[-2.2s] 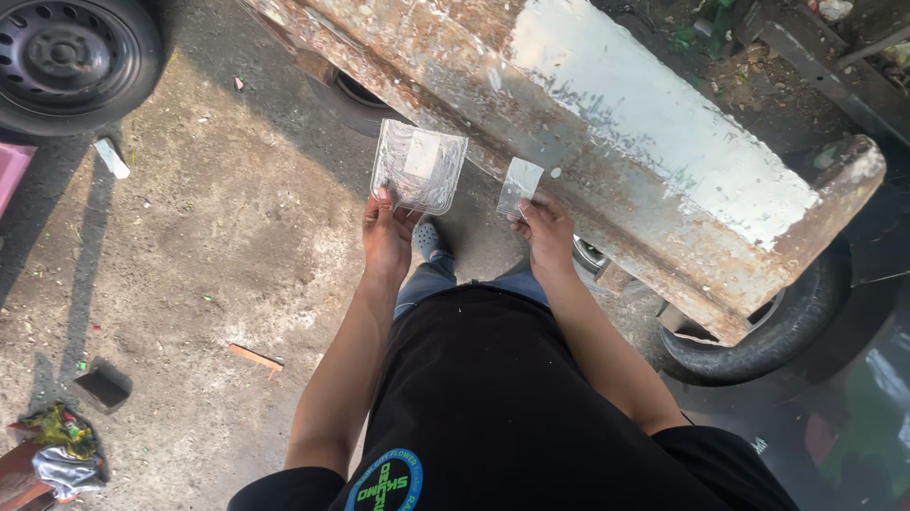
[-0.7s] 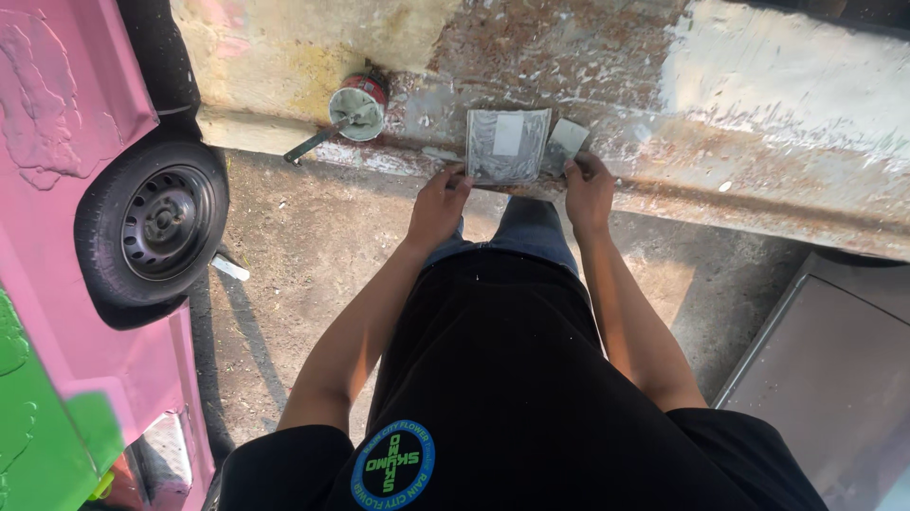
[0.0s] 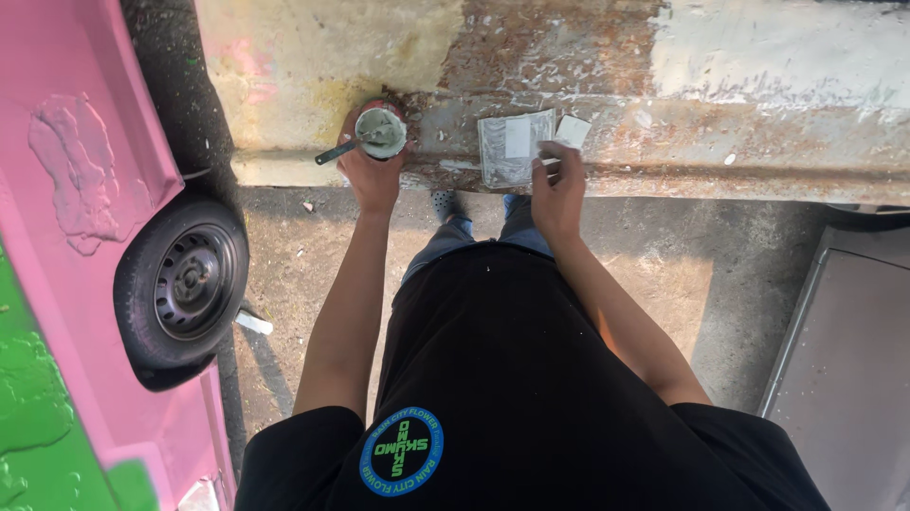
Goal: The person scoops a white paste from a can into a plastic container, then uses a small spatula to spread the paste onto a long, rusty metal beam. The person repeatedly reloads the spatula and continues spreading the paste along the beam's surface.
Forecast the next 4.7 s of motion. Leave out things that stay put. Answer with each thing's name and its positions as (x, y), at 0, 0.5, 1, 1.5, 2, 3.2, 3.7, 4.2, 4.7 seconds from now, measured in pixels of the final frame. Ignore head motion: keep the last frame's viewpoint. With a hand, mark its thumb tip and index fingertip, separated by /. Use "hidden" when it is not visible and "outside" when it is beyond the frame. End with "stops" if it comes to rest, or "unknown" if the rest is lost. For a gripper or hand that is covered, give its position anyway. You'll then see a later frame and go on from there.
red can of paste: (380, 129) (446, 174) (498, 169) (517, 168) (514, 163) (498, 173) (489, 152) (506, 155) (479, 158)
green-handled putty knife: (346, 148) (450, 172) (577, 169) (596, 195) (604, 189) (572, 186) (586, 184) (570, 176) (578, 163)
left hand: (415, 146)/(354, 107) (467, 193)/(455, 145) (505, 195)/(503, 134) (532, 184)/(523, 130) (547, 191)/(513, 126) (498, 214)/(498, 133) (498, 153)/(480, 125) (490, 150)/(496, 118) (503, 196)/(478, 125)
right hand: (537, 163)/(541, 147) (438, 205)/(458, 150) (561, 173)/(560, 164) (565, 199)/(562, 188) (555, 201)/(556, 189) (546, 176)/(545, 170) (547, 175)/(541, 165) (534, 170)/(528, 172) (556, 171)/(551, 162)

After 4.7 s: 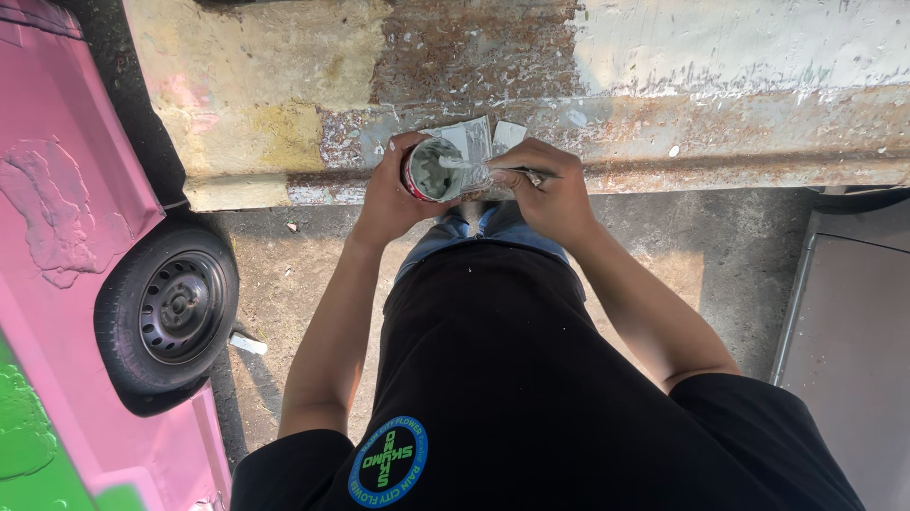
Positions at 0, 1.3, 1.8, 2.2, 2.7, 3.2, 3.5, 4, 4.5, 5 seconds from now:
red can of paste: (432, 169) (445, 203) (400, 227) (414, 251) (443, 246) (464, 245) (486, 228) (484, 182) (388, 172) (373, 153)
green-handled putty knife: (500, 168) (508, 215) (505, 228) (504, 231) (527, 200) (528, 165) (540, 165) (530, 154) (533, 147) (530, 167)
left hand: (457, 205)/(426, 138) (450, 237)/(465, 160) (465, 242)/(464, 167) (479, 252)/(471, 182) (493, 235)/(476, 168) (498, 221)/(472, 161) (497, 204)/(463, 156) (481, 179)/(442, 142) (436, 181)/(386, 144) (427, 174)/(378, 134)
right hand: (499, 176)/(492, 168) (493, 212)/(493, 208) (481, 225)/(475, 217) (485, 232)/(481, 226) (510, 204)/(509, 200) (517, 172)/(515, 168) (524, 167)/(519, 176) (543, 139)/(537, 147) (535, 137)/(527, 145) (532, 160)/(524, 164)

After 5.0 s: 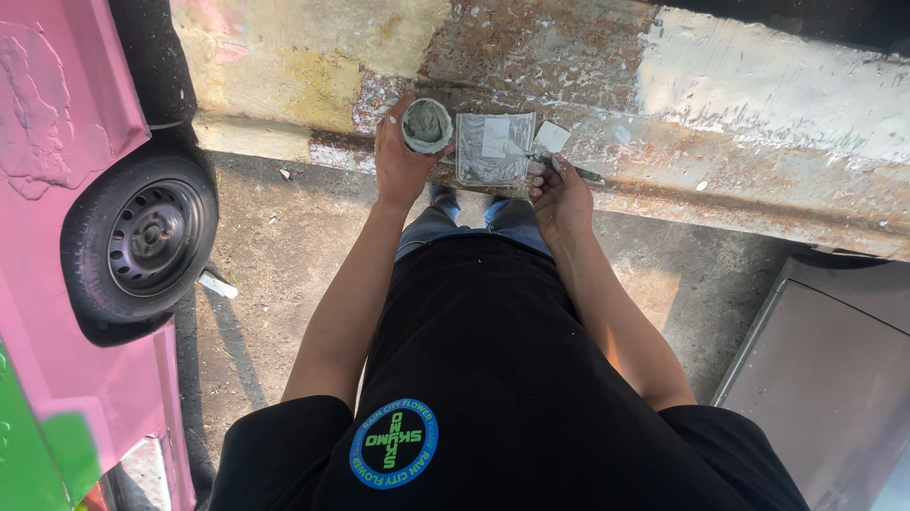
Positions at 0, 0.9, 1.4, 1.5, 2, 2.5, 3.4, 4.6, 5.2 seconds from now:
clear square plastic container: (495, 149) (495, 149) (526, 164) (531, 178) (547, 190) (540, 178) (487, 170) stops
red can of paste: (425, 125) (423, 129) (423, 129) (423, 129) (423, 129) (423, 129) (423, 129) (445, 136) (469, 132)
green-handled putty knife: (557, 165) (545, 164) (590, 152) (607, 144) (613, 141) (643, 121) (605, 144) (503, 156) (506, 172)
left hand: (452, 150)/(411, 97) (456, 178)/(443, 164) (464, 154)/(469, 143) (467, 151)/(477, 145) (476, 127)/(495, 126) (479, 120)/(488, 117) (450, 165)/(456, 161) (459, 165)/(439, 110) (462, 158)/(456, 103)
right hand: (561, 157)/(552, 159) (554, 157)/(543, 152) (599, 146)/(592, 143) (616, 145)/(609, 142) (622, 142)/(620, 140) (659, 111)/(638, 121) (623, 137)/(612, 145) (499, 156)/(495, 144) (492, 163)/(490, 149)

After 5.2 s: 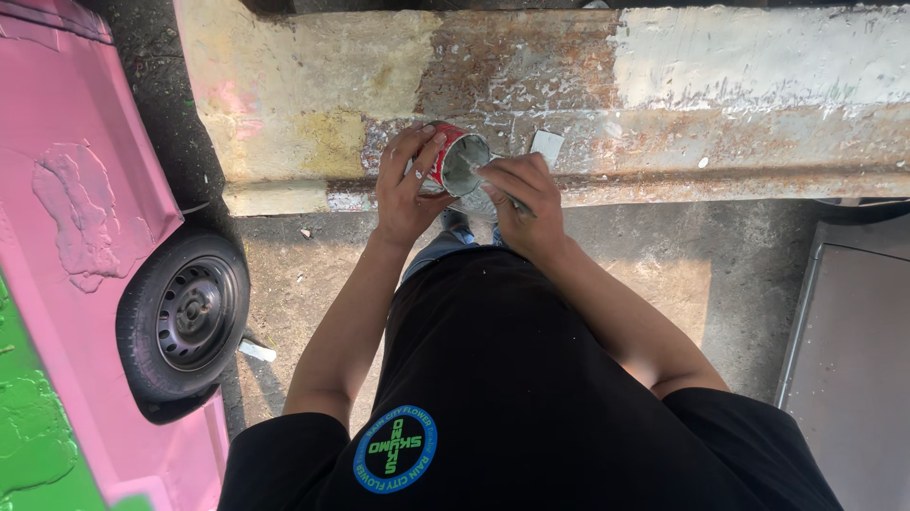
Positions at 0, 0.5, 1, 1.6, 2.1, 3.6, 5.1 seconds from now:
clear square plastic container: (476, 196) (476, 196) (476, 196) (476, 196) (476, 196) (493, 201) (337, 207)
red can of paste: (456, 159) (459, 152) (484, 149) (460, 138) (424, 153) (412, 166) (412, 166)
green-handled putty knife: (500, 190) (513, 191) (519, 176) (507, 179) (556, 173) (547, 157) (434, 145)
left hand: (459, 187)/(443, 138) (456, 172)/(428, 139) (468, 170)/(448, 137) (445, 161)/(432, 135) (442, 173)/(395, 141) (441, 200)/(451, 193) (289, 208)/(299, 193)
right hand: (487, 185)/(482, 173) (497, 188)/(492, 178) (502, 179)/(497, 167) (511, 172)/(499, 177) (566, 164)/(550, 165) (555, 150)/(549, 149) (425, 149)/(424, 141)

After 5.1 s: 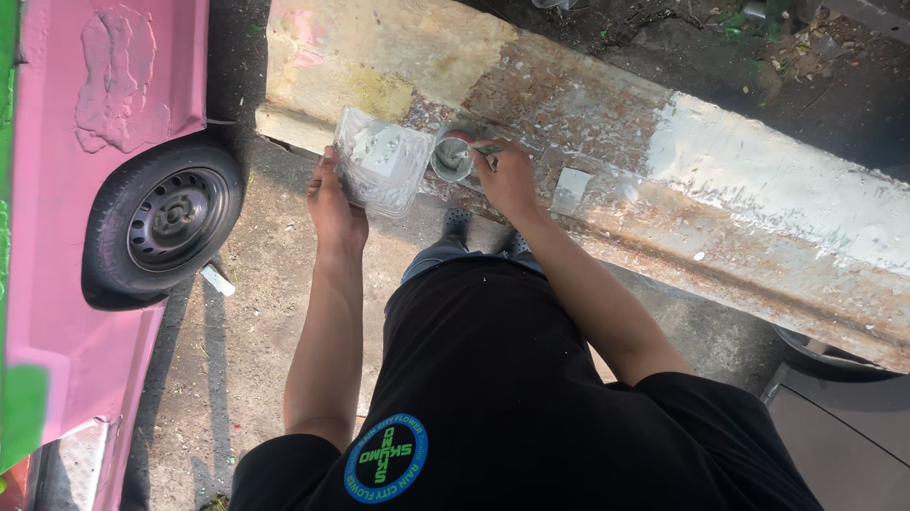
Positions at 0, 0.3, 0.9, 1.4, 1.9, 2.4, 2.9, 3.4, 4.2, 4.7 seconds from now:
clear square plastic container: (381, 162) (419, 149) (470, 125) (533, 127) (639, 134) (742, 148) (767, 147) (751, 155) (752, 160) (749, 165)
small flat plastic spreader card: (570, 190) (570, 190) (583, 192) (583, 194) (725, 180) (743, 180) (778, 172) (794, 175) (768, 160) (785, 153)
left hand: (328, 152)/(342, 143) (363, 140)/(380, 136) (404, 119)/(425, 109) (446, 109)/(478, 106) (531, 129)/(551, 124) (617, 154)/(636, 150) (608, 144)/(626, 140) (604, 150)/(618, 147) stops
right hand: (471, 151)/(473, 144) (479, 165)/(481, 158) (565, 197)/(604, 198) (563, 207)/(597, 200) (662, 212)/(670, 196) (663, 201)/(659, 177) (663, 216)/(659, 195) (681, 193)/(677, 173) (656, 201)/(651, 172) (663, 193)/(658, 165)

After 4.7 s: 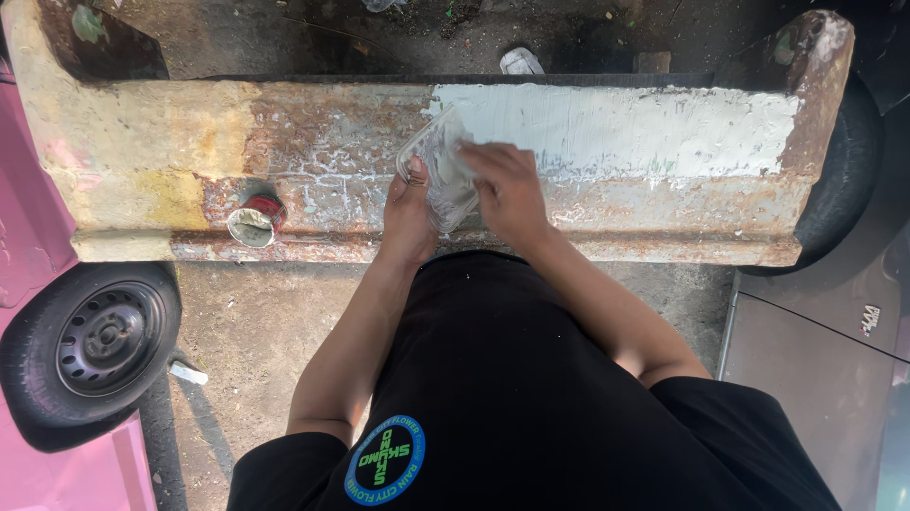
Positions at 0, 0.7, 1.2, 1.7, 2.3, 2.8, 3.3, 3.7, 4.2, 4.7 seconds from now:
clear square plastic container: (439, 169) (453, 184) (436, 173) (464, 188) (438, 173) (451, 188) (452, 176) (451, 177) (451, 160) (397, 171)
small flat plastic spreader card: (459, 149) (499, 138) (465, 184) (499, 147) (470, 196) (481, 180) (502, 159) (500, 168) (488, 167) (502, 159)
left hand: (413, 157)/(440, 147) (420, 162)/(444, 158) (402, 151)/(432, 141) (434, 160)/(455, 160) (405, 151)/(433, 145) (420, 156)/(442, 157) (422, 159)/(444, 150) (416, 160)/(441, 152) (427, 165)/(446, 147) (360, 174)/(379, 158)
right hand: (480, 181)/(460, 157) (511, 126)/(503, 117) (477, 223)/(453, 208) (507, 135)/(500, 130) (499, 225)/(476, 210) (497, 187)/(479, 179) (517, 169)/(517, 152) (510, 169)/(507, 156) (495, 174)/(490, 161) (515, 155)/(506, 154)

